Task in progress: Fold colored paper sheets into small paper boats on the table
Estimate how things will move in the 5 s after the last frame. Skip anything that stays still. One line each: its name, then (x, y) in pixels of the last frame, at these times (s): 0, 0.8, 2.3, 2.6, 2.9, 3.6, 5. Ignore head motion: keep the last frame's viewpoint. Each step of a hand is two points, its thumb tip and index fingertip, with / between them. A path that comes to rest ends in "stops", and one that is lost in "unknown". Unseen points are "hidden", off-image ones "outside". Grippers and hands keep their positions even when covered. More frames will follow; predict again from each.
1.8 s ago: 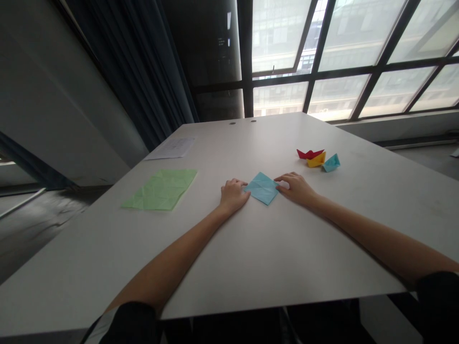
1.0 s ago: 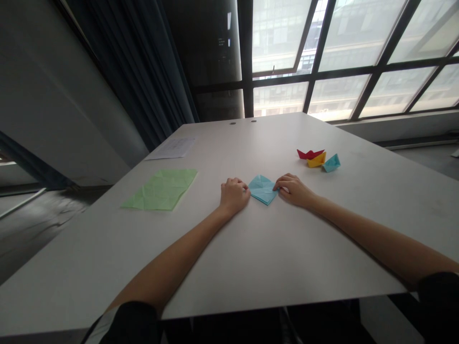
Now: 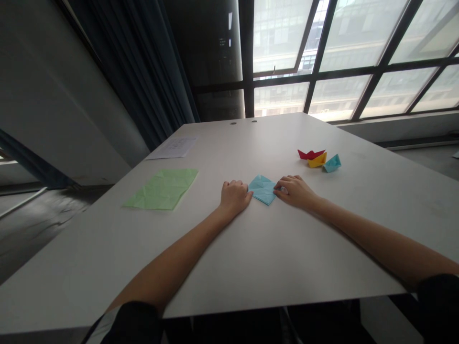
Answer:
light blue origami paper: (263, 189) (263, 189) (264, 182) (264, 170) (267, 168) (259, 195) (263, 195)
left hand: (253, 192)/(247, 192) (248, 192)/(251, 188) (255, 188)/(253, 187) (261, 186)/(254, 184) (257, 185)/(254, 184) (254, 191)/(251, 189) (257, 196)/(258, 195)
right hand: (276, 192)/(277, 191) (276, 191)/(276, 190) (269, 194)/(273, 186) (269, 187)/(272, 179) (277, 179)/(278, 177) (271, 212)/(264, 204) (271, 208)/(269, 206)

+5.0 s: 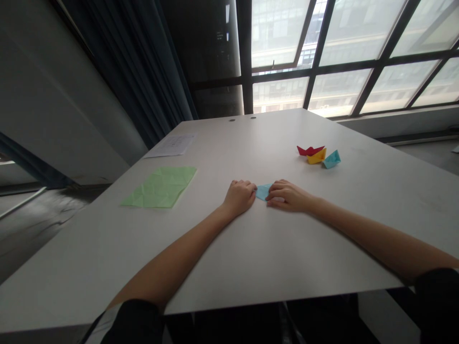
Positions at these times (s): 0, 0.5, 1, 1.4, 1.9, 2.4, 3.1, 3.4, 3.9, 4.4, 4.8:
light blue origami paper: (262, 192) (261, 189) (264, 182) (264, 186) (262, 189) (266, 189) (266, 189) (268, 191) (261, 189) (261, 194) (262, 194)
left hand: (255, 193)/(256, 192) (254, 188)/(252, 189) (267, 189)/(259, 187) (266, 185)/(261, 180) (261, 188)/(258, 180) (260, 188)/(259, 183) (258, 188)/(258, 185) (261, 189)/(260, 187) (253, 185)/(254, 184) (256, 199)/(259, 193) (266, 196)/(260, 190)
right hand: (269, 205)/(267, 203) (269, 203)/(266, 200) (270, 186)/(268, 185) (266, 191)/(265, 182) (266, 193)/(260, 181) (271, 186)/(264, 179) (273, 185)/(268, 181) (272, 185)/(267, 180) (267, 186)/(265, 180) (271, 199)/(264, 192) (268, 194)/(265, 188)

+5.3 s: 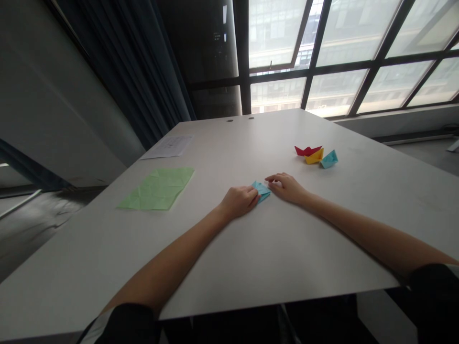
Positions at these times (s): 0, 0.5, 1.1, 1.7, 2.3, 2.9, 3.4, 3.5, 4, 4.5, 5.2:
light blue origami paper: (261, 191) (260, 192) (258, 190) (254, 183) (256, 185) (258, 187) (258, 184) (258, 184) (257, 185) (254, 179) (255, 180)
left hand: (260, 197)/(256, 197) (249, 182)/(251, 181) (252, 183)/(255, 182) (250, 178)/(248, 182) (252, 180)/(251, 182) (256, 183)/(258, 183) (253, 178)/(256, 180) (252, 177)/(256, 180) (253, 175)/(253, 179) (246, 169)/(250, 165) (254, 180)/(252, 166)

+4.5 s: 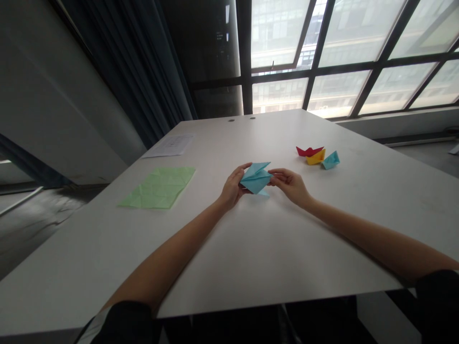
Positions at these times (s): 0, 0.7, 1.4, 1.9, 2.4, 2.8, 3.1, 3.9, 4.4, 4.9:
light blue origami paper: (256, 179) (256, 180) (259, 183) (258, 179) (259, 180) (262, 181) (259, 184) (260, 191) stops
left hand: (248, 169)/(252, 165) (256, 180)/(254, 166) (257, 179)/(256, 172) (245, 170)/(247, 173) (252, 179)/(246, 175) (259, 189)/(264, 189) (261, 199)/(270, 195) (257, 196)/(259, 190) (255, 196)/(258, 185) (255, 198)/(256, 185)
right hand: (272, 180)/(268, 173) (271, 182)/(271, 178) (271, 179)/(272, 176) (272, 177)/(273, 173) (274, 175)/(272, 174) (270, 187)/(268, 177) (272, 191)/(267, 192) (267, 196)/(261, 192) (269, 201)/(260, 203) (271, 197)/(263, 192)

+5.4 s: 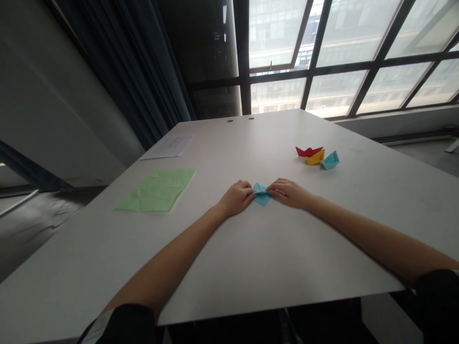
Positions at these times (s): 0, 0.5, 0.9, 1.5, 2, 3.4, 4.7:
left hand: (257, 197)/(258, 195) (253, 191)/(260, 188) (255, 194)/(264, 193) (249, 195)/(263, 193) (246, 200)/(259, 191) (258, 198)/(258, 192) (257, 197)/(261, 196)

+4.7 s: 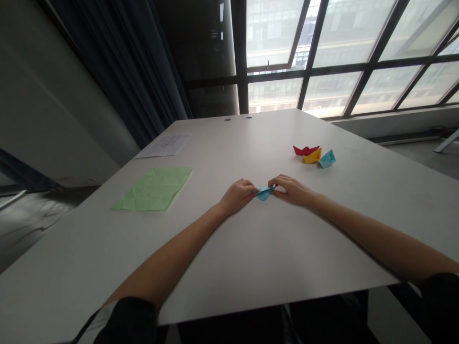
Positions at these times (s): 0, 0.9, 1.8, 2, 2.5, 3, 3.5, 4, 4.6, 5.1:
light blue origami paper: (264, 193) (264, 192) (263, 180) (262, 181) (263, 186) (265, 191) (261, 192) (263, 190) (265, 189) (266, 182)
left hand: (257, 194)/(260, 193) (265, 197)/(258, 192) (261, 187)/(257, 189) (265, 185)/(261, 186) (259, 185)/(258, 179) (255, 192)/(264, 190) (263, 196)/(259, 190) (261, 189)/(260, 184) (263, 183)/(263, 182) (258, 178)/(259, 176)
right hand: (273, 192)/(268, 189) (270, 193)/(268, 191) (269, 187)/(272, 185) (265, 191)/(267, 188) (268, 188)/(266, 179) (274, 190)/(265, 187) (269, 194)/(264, 191) (268, 190)/(266, 184) (270, 182)/(269, 183) (273, 176)/(273, 177)

